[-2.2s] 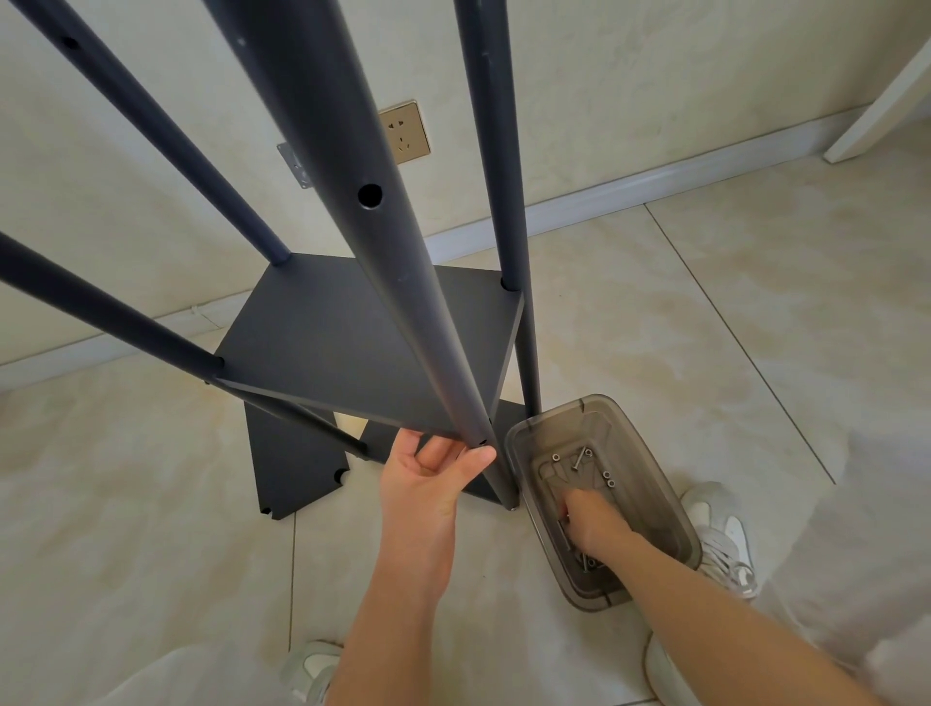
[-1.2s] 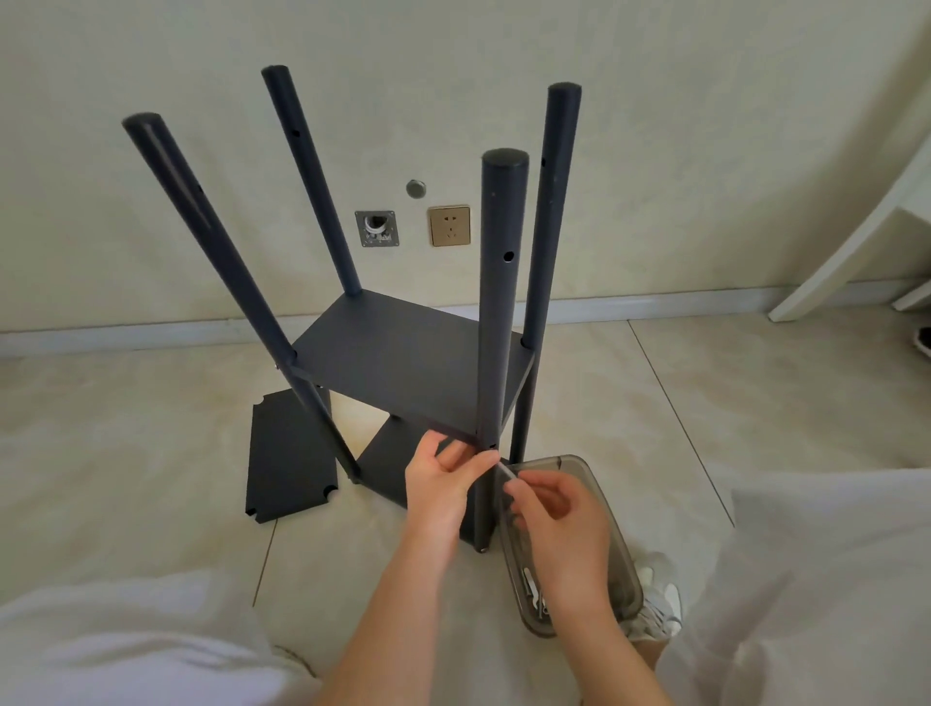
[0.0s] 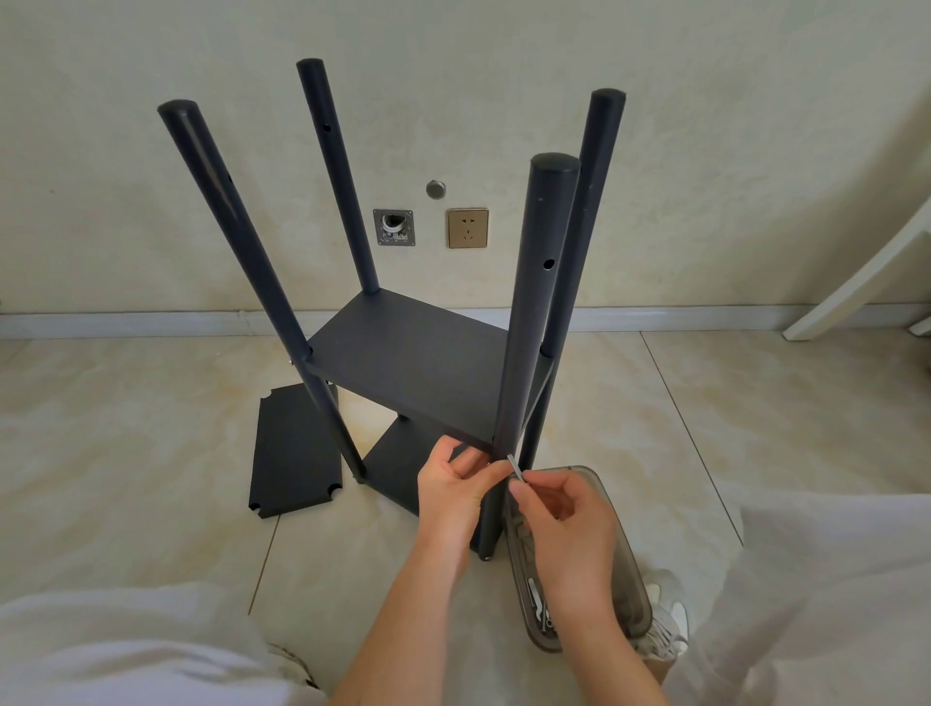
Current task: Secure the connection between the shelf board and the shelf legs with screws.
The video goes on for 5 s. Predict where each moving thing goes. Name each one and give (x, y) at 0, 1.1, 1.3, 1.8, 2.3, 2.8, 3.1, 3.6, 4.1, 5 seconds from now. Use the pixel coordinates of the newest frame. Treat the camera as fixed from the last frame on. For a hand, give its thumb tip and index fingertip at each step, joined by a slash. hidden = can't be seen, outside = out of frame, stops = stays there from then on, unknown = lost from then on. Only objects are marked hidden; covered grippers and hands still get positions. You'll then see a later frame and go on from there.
left hand: (510, 465)/(491, 441) (510, 466)/(491, 444) (510, 466)/(492, 443) (485, 441)/(486, 447) (483, 429)/(484, 430) (481, 426)/(484, 425) (480, 425)/(483, 427) (482, 427)/(483, 426) (481, 427)/(483, 427) (485, 420)/(490, 430)
right hand: (514, 481)/(521, 478) (511, 468)/(516, 468) (513, 465)/(517, 467) (510, 469)/(514, 467) (506, 475)/(521, 471) (512, 482)/(520, 485) (512, 481)/(519, 483) (506, 468)/(524, 461) (512, 473)/(518, 440) (505, 455)/(512, 411)

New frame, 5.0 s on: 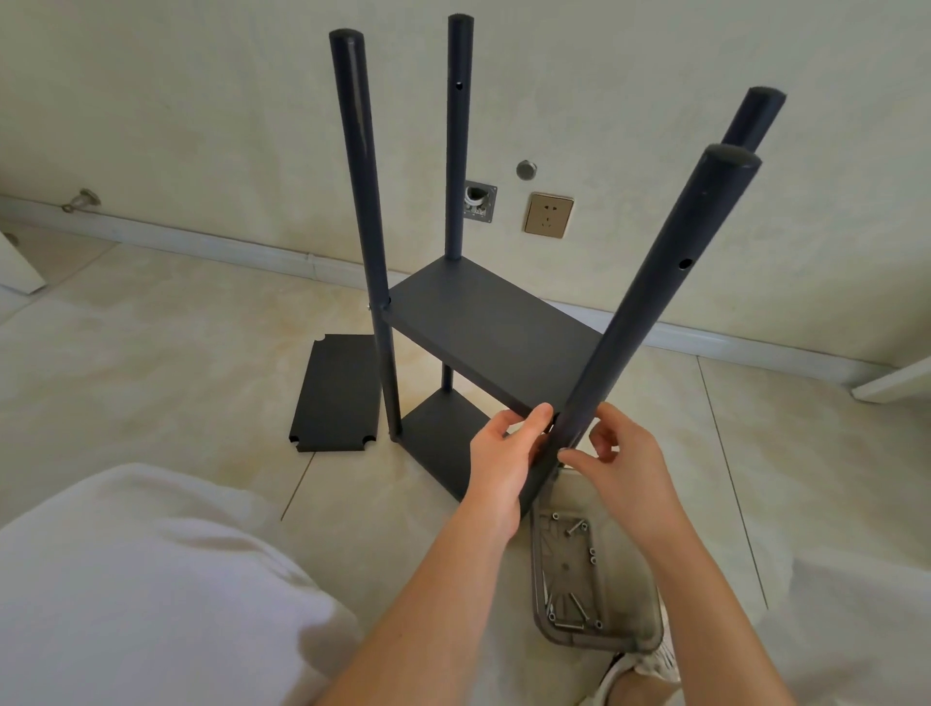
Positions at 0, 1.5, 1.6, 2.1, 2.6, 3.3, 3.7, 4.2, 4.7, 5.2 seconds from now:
black shelf rack with four legs: (495, 332) (492, 327) (492, 330) (492, 330) (492, 330) (491, 330) (490, 326) (507, 327) stops
left hand: (546, 405)/(546, 416) (533, 394)/(538, 398) (536, 397)/(541, 400) (536, 396)/(541, 405) (531, 397)/(534, 405) (535, 399)/(536, 408) (540, 403)/(532, 411) (561, 452)/(550, 398) (570, 439)/(565, 381) (568, 433)/(559, 373)
right hand: (560, 443)/(574, 402) (553, 445)/(557, 403) (553, 442)/(562, 399) (555, 443)/(570, 406) (556, 446)/(570, 414) (554, 440)/(569, 411) (545, 441)/(567, 387) (546, 444)/(561, 393) (587, 405)/(575, 403) (569, 391)/(557, 404)

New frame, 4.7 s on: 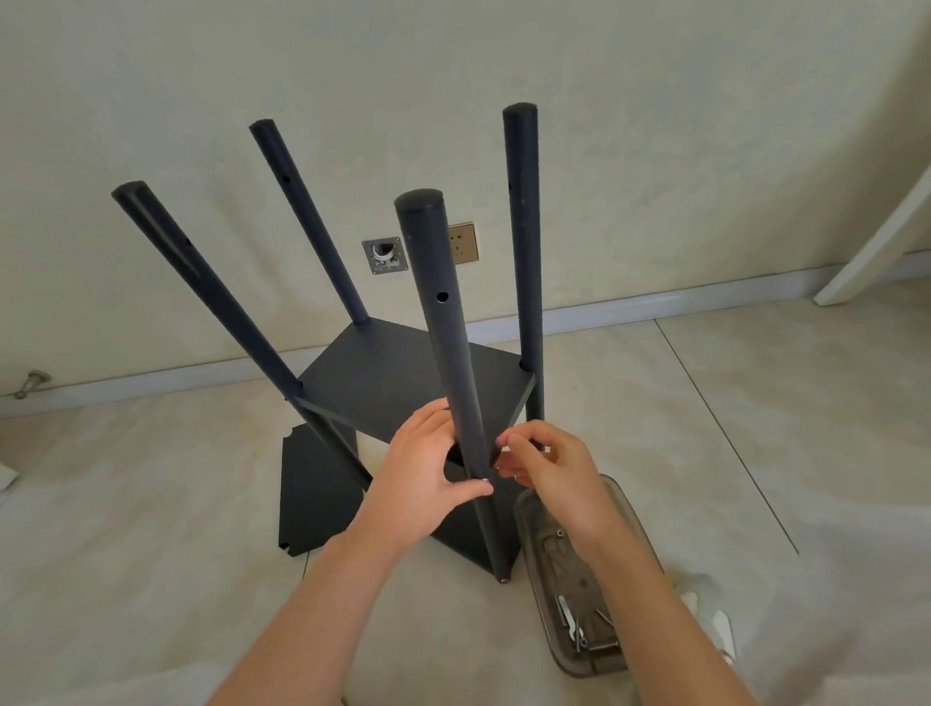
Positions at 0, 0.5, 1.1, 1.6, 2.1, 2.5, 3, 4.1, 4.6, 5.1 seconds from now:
black shelf rack with four legs: (412, 378) (415, 379) (418, 384) (427, 388) (437, 380) (438, 379) (434, 378) (416, 381) (360, 378) (256, 420)
left hand: (500, 475)/(482, 417) (496, 469)/(474, 410) (496, 477)/(483, 425) (493, 472)/(478, 425) (500, 470)/(483, 415) (502, 469)/(490, 416) (504, 468)/(492, 416) (506, 469)/(498, 425) (433, 424)/(424, 389) (311, 425)/(305, 405)
right hand: (510, 432)/(500, 434) (494, 422)/(491, 437) (557, 481)/(544, 488) (577, 576)/(574, 578) (562, 540)/(556, 539) (567, 541)/(570, 538) (570, 519)/(576, 526) (508, 463)/(494, 484) (450, 431)/(451, 436) (363, 417)/(369, 449)

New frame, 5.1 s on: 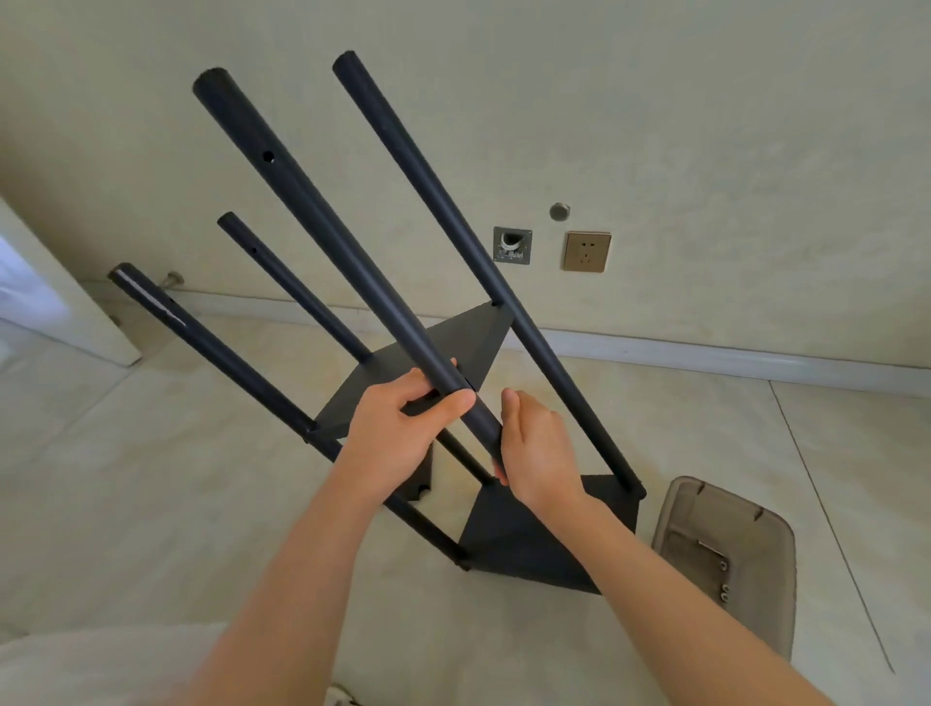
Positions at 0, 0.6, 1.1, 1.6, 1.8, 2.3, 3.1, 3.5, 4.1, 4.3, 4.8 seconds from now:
black shelf rack with four legs: (415, 373) (389, 446) (414, 491) (433, 509) (438, 507) (440, 508) (444, 502) (442, 508) stops
small metal barrel nut: hidden hidden hidden hidden hidden hidden hidden hidden (470, 474) (471, 500) (461, 536)
left hand: (470, 393)/(470, 373) (389, 468)/(388, 454) (422, 522)/(421, 512) (446, 544)/(442, 538) (446, 540)/(440, 545) (451, 540)/(404, 519) (452, 535)/(453, 470) (451, 550)/(453, 473) (447, 564)/(450, 486) stops
right hand: (503, 398)/(500, 430) (455, 430)/(457, 461) (477, 467)/(485, 495) (488, 489)/(497, 502) (490, 487)/(500, 504) (491, 487)/(501, 512) (450, 397)/(460, 424) (446, 408)/(459, 435) (464, 483)/(459, 484) (472, 500)/(458, 500) (462, 538)/(455, 534)

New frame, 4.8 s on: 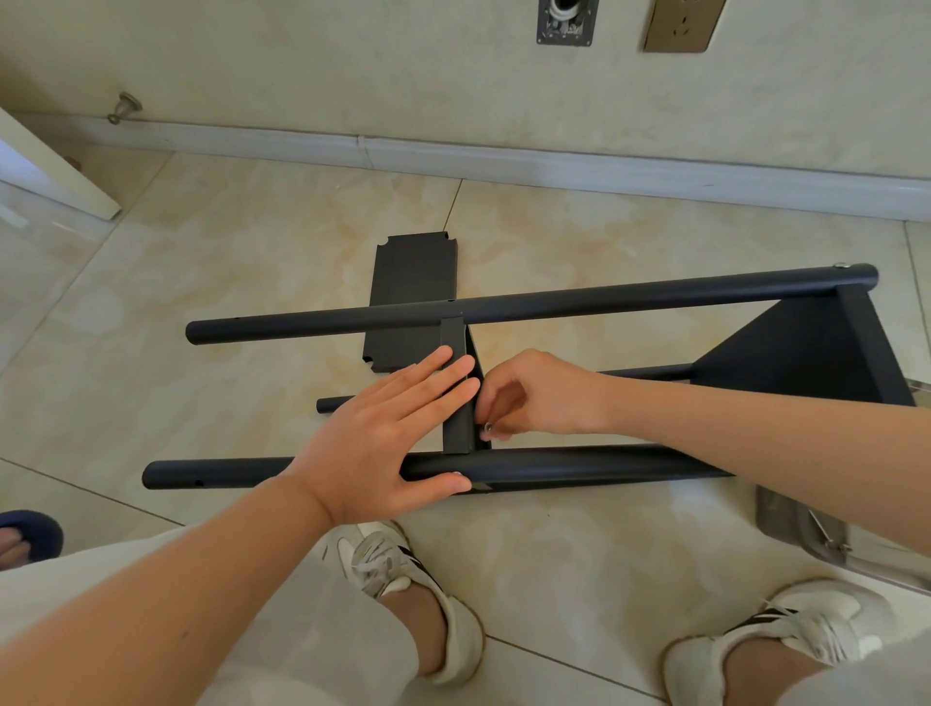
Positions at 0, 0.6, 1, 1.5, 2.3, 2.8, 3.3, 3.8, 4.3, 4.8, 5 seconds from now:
right hand: (488, 429)/(480, 424) (476, 434)/(466, 438) (476, 434)/(462, 437) (469, 434)/(464, 442) (468, 439)/(461, 452) (469, 439)/(459, 449) (470, 436)/(466, 449) (464, 441)/(458, 450) (461, 440)/(456, 451) (463, 441)/(457, 455) (461, 444)/(457, 458)

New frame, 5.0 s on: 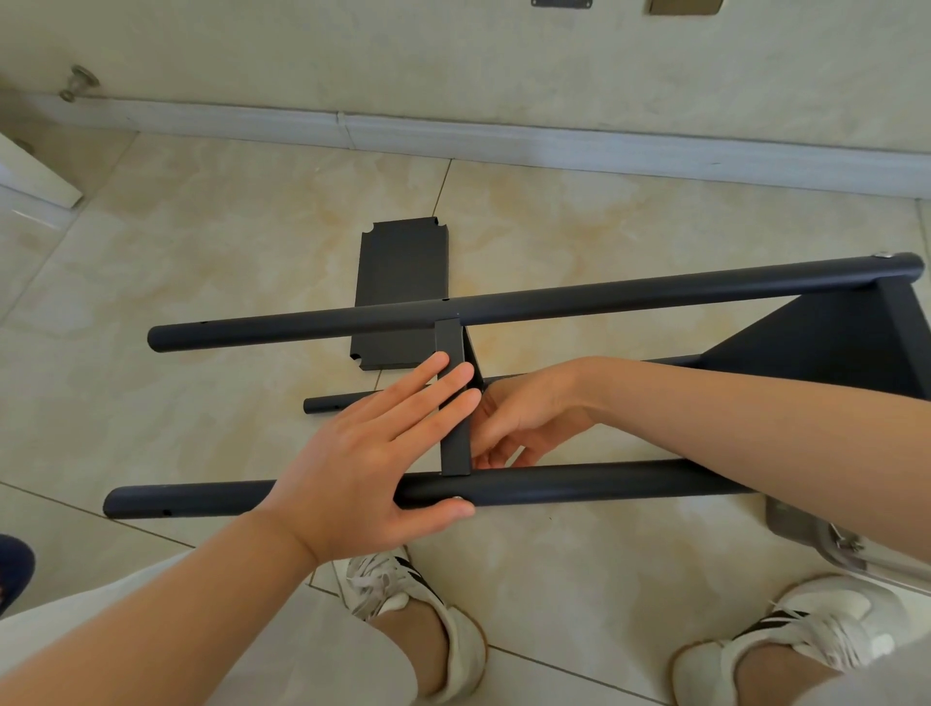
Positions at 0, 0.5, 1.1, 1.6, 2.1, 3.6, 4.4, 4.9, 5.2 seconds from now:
right hand: (460, 459)/(454, 472) (468, 458)/(459, 470) (461, 458)/(461, 474) (464, 460)/(460, 473) (457, 462)/(456, 475) (462, 459)/(461, 471) (462, 462)/(461, 473) (458, 454)/(458, 470) (475, 457)/(489, 495)

